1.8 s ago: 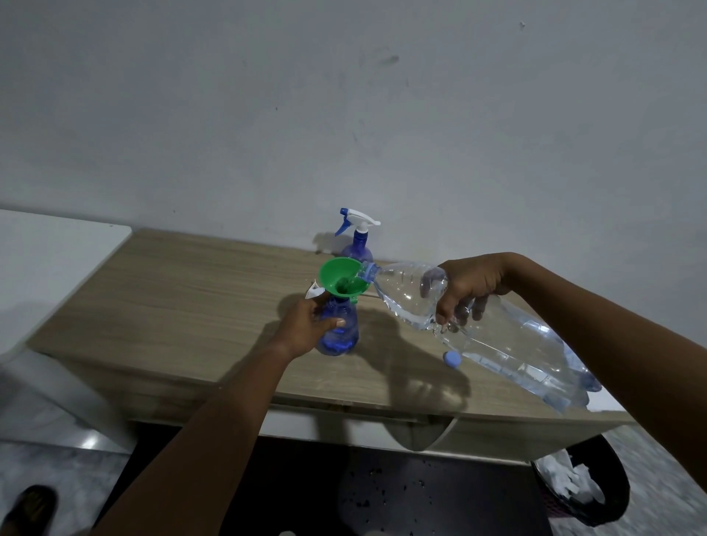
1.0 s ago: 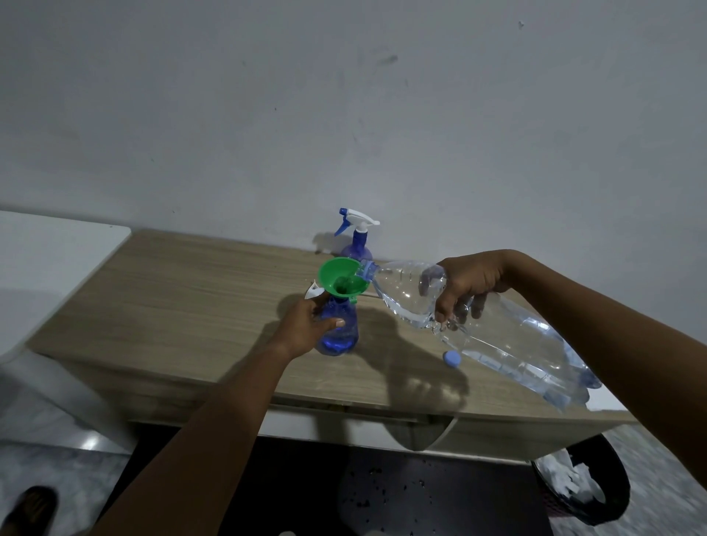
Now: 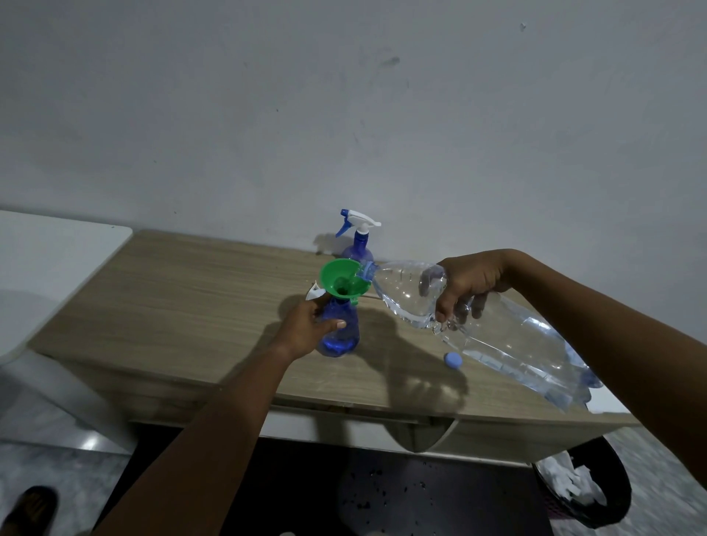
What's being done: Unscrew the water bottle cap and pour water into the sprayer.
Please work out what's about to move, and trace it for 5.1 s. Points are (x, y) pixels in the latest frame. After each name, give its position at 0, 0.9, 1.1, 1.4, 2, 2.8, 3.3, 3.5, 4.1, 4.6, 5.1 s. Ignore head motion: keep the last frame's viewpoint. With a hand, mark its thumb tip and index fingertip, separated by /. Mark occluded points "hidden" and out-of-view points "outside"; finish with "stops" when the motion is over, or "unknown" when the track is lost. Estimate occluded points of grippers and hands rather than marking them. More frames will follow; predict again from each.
large clear plastic water bottle: (487, 330) (488, 331) (488, 330) (488, 331) (489, 329) (490, 330) (486, 331) (481, 334) (429, 294) (424, 268) (426, 265)
right hand: (440, 319)/(420, 301) (440, 317)/(428, 305) (440, 318)/(425, 304) (440, 318)/(424, 302) (440, 317)/(428, 303) (442, 321)/(429, 306) (439, 322)/(427, 305) (436, 323)/(424, 308) (413, 292)/(417, 257) (405, 267)/(438, 240) (411, 274)/(434, 254)

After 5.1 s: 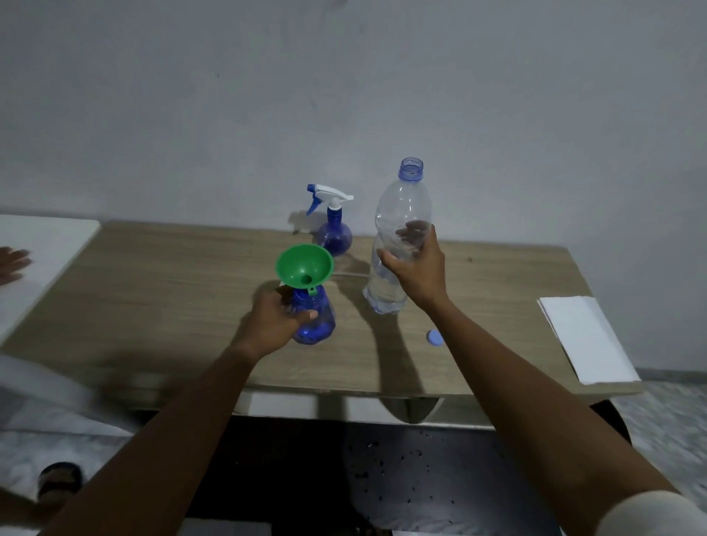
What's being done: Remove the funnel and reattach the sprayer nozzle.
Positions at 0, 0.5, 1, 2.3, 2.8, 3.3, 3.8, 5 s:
green plastic funnel: (305, 267) (305, 267) (293, 271) (308, 322) (292, 324) (263, 324) stops
tall blue spray bottle body: (313, 316) (311, 316) (305, 322) (269, 311) (270, 310) (268, 308) (266, 307) (262, 310)
white and dark blue spray nozzle: (278, 280) (278, 280) (278, 280) (278, 280) (278, 280) (281, 273) (277, 265) (218, 234)
left hand: (317, 315)/(311, 292) (311, 317)/(310, 294) (300, 321)/(304, 297) (270, 314)/(269, 272) (270, 316)/(269, 271) (266, 315)/(265, 274) stops
right hand: (380, 252)/(405, 228) (391, 263)/(428, 255) (285, 308)/(298, 270) (344, 327)/(347, 300) (327, 319)/(332, 286) (296, 283)/(299, 262) (298, 273)/(299, 261) (247, 253)/(249, 234)

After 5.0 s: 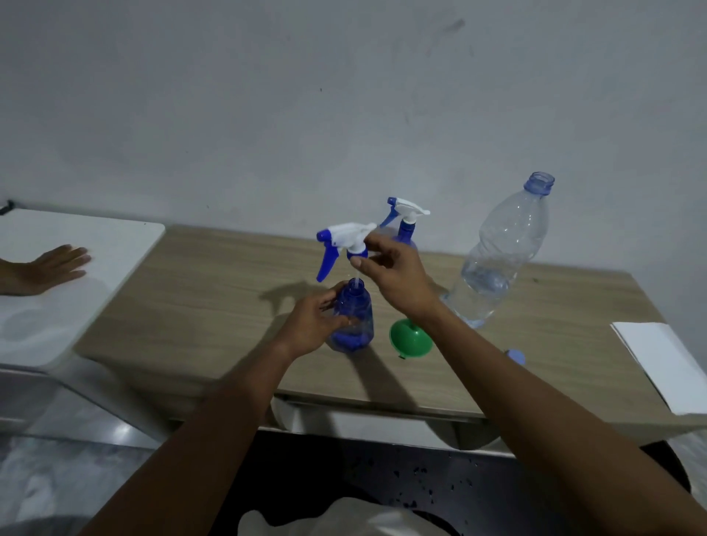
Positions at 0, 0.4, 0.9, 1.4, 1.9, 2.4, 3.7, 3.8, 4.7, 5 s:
white and dark blue spray nozzle: (348, 238) (350, 274) (350, 269) (348, 269) (348, 266) (352, 268) stops
right hand: (353, 260)/(353, 242) (357, 292)/(355, 275) (357, 293)/(358, 280) (357, 292)/(358, 275) (356, 290)/(358, 274) (355, 292)/(360, 271) (347, 299)/(362, 281) (358, 300)/(359, 275) stops

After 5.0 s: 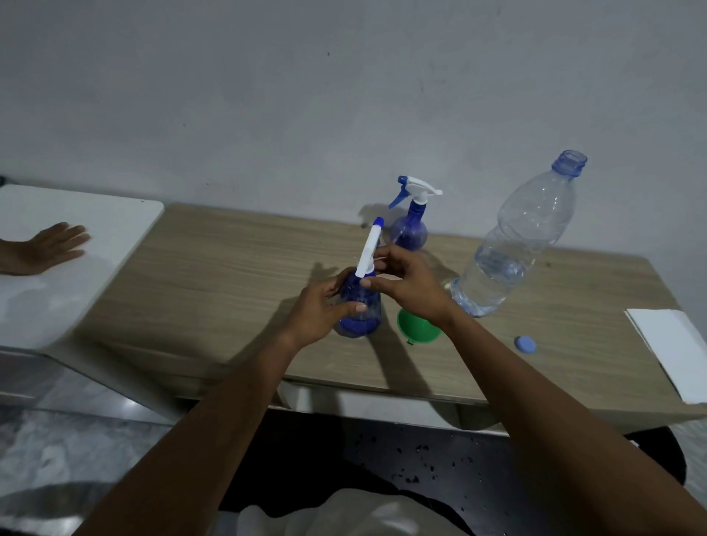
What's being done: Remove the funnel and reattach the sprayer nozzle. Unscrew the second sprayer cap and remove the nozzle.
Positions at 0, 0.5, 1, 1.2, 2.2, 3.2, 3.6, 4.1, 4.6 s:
tall blue spray bottle body: (359, 308) (358, 307) (359, 309) (362, 307) (366, 369) (344, 363) (364, 298) (356, 214) (356, 205)
white and dark blue spray nozzle: (369, 252) (368, 250) (370, 251) (374, 250) (373, 280) (358, 275) (372, 209) (358, 149) (351, 165)
left hand: (361, 308)/(358, 273) (359, 307)/(357, 276) (360, 311)/(358, 278) (359, 308)/(360, 275) (362, 365)/(366, 353) (353, 346)/(349, 342) (380, 296)/(368, 279) (373, 225)/(358, 207) (375, 216)/(350, 202)
right hand: (364, 285)/(366, 264) (357, 282)/(366, 270) (356, 285)/(383, 251) (364, 285)/(371, 261) (341, 292)/(364, 308) (324, 285)/(353, 306) (348, 235)/(372, 244) (381, 190)/(389, 199) (404, 215)/(411, 207)

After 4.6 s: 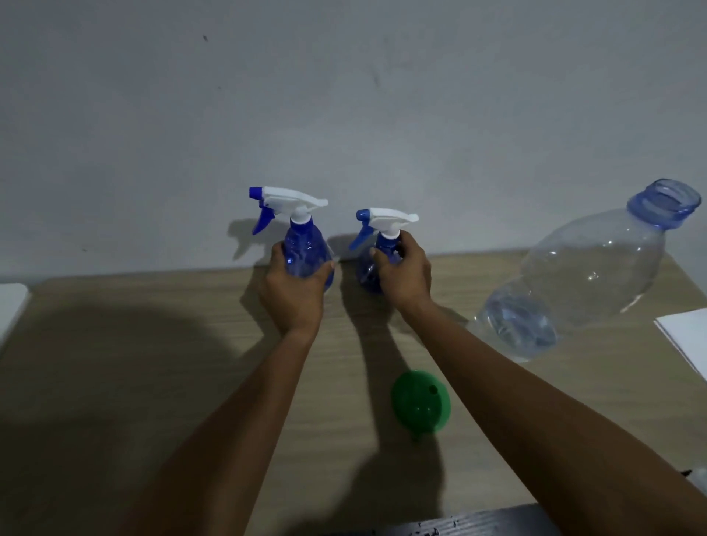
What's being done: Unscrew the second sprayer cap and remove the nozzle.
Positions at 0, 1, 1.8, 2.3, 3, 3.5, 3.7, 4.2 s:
round blue spray bottle body: (379, 267) (363, 504) (351, 493) (355, 505) (349, 496) (347, 494) (348, 494) (342, 483)
white and light blue spray nozzle: (386, 221) (355, 421) (345, 444) (347, 449) (340, 435) (344, 428) (336, 420) (345, 408)
left hand: (336, 263)/(299, 247) (351, 475)/(359, 446) (350, 478)/(332, 428) (343, 482)/(338, 431) (339, 479)/(332, 427) (337, 479)/(334, 465) (336, 480)/(333, 466) (335, 467)/(331, 422)
right hand: (376, 251)/(382, 237) (338, 459)/(354, 425) (345, 462)/(351, 414) (348, 471)/(347, 424) (337, 457)/(350, 418) (341, 458)/(349, 410) (338, 444)/(341, 415) (362, 438)/(335, 401)

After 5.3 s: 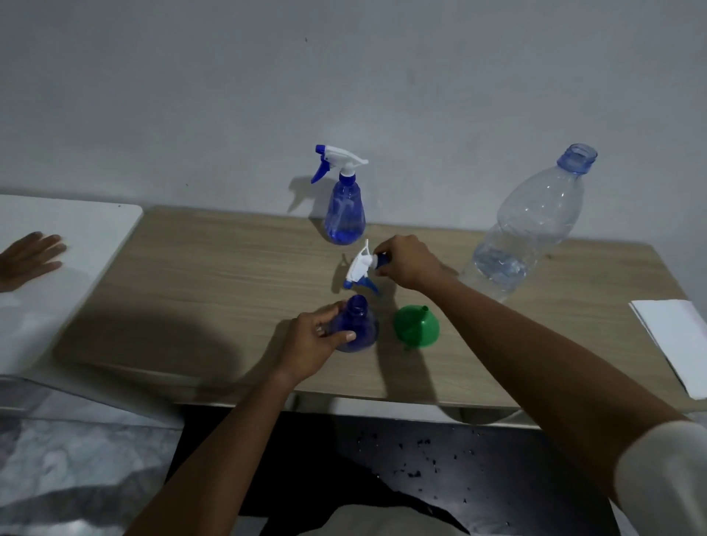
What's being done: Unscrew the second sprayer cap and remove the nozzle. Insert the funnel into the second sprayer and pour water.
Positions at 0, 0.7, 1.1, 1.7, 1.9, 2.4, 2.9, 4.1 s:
green plastic funnel: (415, 325) (415, 325) (421, 335) (490, 306) (496, 307) (480, 309) (471, 300) (497, 309)
round blue spray bottle body: (355, 327) (354, 325) (361, 328) (428, 343) (430, 344) (433, 345) stops
white and light blue spray nozzle: (361, 266) (351, 279) stops
left hand: (351, 338)/(346, 304) (347, 339)/(344, 304) (371, 329)/(365, 304) (437, 342)/(433, 328) (437, 344)/(433, 325) (436, 346)/(435, 331) (437, 345)/(434, 339) (443, 339)/(426, 327)
right hand: (379, 272)/(374, 258) (382, 280)/(382, 266) (434, 318)/(425, 312) (478, 318)/(493, 304) (484, 313)/(487, 306) (453, 331)/(448, 312) (439, 322)/(437, 308) (512, 260)/(550, 245)

